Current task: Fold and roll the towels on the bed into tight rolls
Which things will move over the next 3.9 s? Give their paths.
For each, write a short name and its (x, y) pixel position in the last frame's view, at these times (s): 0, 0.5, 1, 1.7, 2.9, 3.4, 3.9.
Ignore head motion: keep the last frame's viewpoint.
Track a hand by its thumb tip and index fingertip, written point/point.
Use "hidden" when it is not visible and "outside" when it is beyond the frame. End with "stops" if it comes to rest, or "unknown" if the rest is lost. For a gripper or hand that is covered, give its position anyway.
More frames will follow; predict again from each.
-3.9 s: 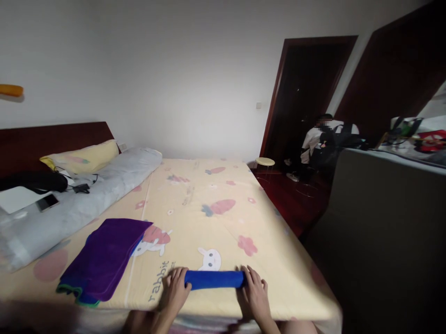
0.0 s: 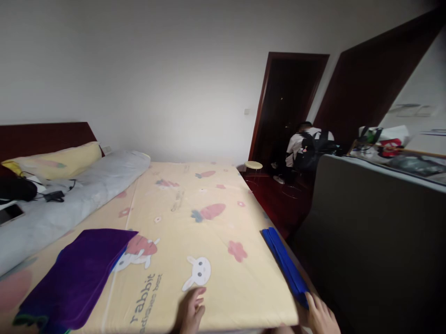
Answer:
purple towel: (78, 276) (81, 272) (79, 269) (152, 279) (192, 274) (193, 275) (207, 275)
left hand: (202, 308)/(205, 291) (94, 298)/(86, 290) (91, 272)/(93, 270) (229, 303)/(236, 300) unknown

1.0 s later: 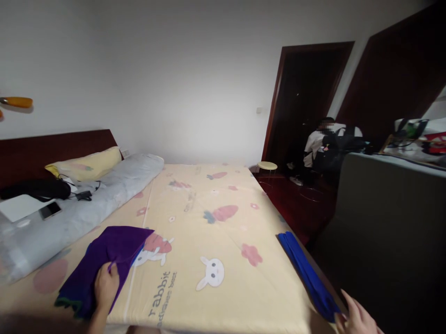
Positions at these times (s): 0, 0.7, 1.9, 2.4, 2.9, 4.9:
purple towel: (106, 260) (169, 274) (206, 273) (207, 274) (222, 275) (217, 265)
left hand: (115, 264)/(117, 262) (244, 306)/(251, 304) unknown

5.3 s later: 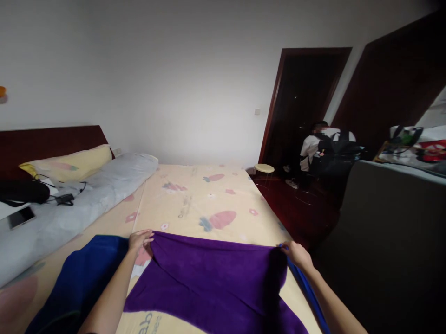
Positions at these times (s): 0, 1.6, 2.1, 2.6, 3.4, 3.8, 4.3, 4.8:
purple towel: (215, 281) (216, 287) (216, 291) (217, 297) (217, 295) (216, 289) (219, 288) (219, 288)
left hand: (153, 232)/(151, 232) (118, 314)/(113, 317) outside (104, 328)/(106, 324) (150, 264)/(150, 258) (156, 252)/(154, 254) (198, 253)/(200, 240) (166, 251)/(163, 242)
right hand: (282, 250)/(280, 250) (310, 325)/(314, 332) unknown

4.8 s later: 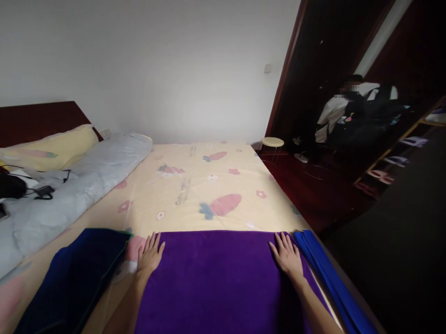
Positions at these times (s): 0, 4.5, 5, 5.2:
purple towel: (224, 285) (224, 285) (230, 275) (234, 285)
left hand: (163, 244)/(160, 233) (219, 247)/(222, 238) (219, 237)/(221, 233) (224, 227)/(222, 228)

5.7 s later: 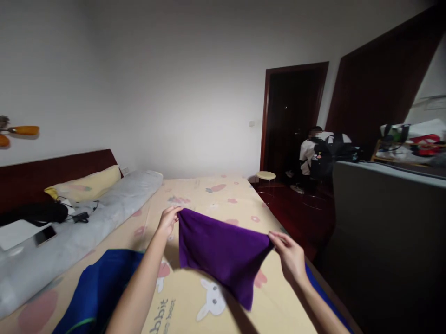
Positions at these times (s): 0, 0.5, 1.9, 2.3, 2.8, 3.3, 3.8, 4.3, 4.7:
purple towel: (222, 252) (215, 247) (217, 256) (215, 243) (219, 257) (222, 294) stops
left hand: (184, 208)/(181, 210) (168, 210)/(164, 209) (167, 230)/(163, 230) (177, 215)/(174, 217) (173, 280)/(174, 282) outside outside/(221, 311) (198, 325)/(200, 300) (202, 323)/(201, 301)
right hand: (269, 234)/(269, 234) (257, 207)/(257, 204) (257, 220)/(257, 221) (245, 211)/(247, 214) (261, 273)/(263, 277) outside outside/(218, 314) (249, 329)/(243, 305) (240, 324)/(241, 302)

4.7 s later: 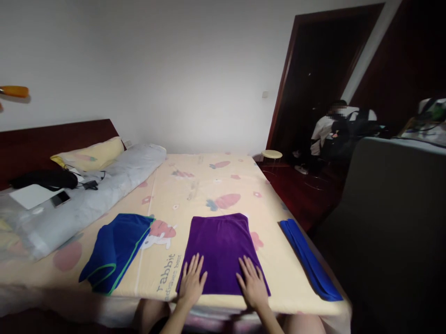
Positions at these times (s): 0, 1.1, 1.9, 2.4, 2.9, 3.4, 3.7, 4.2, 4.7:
left hand: (205, 273)/(204, 257) (214, 243)/(217, 231) (205, 227)/(205, 217) unknown
right hand: (237, 275)/(238, 260) (218, 246)/(215, 234) (237, 224)/(237, 216) unknown

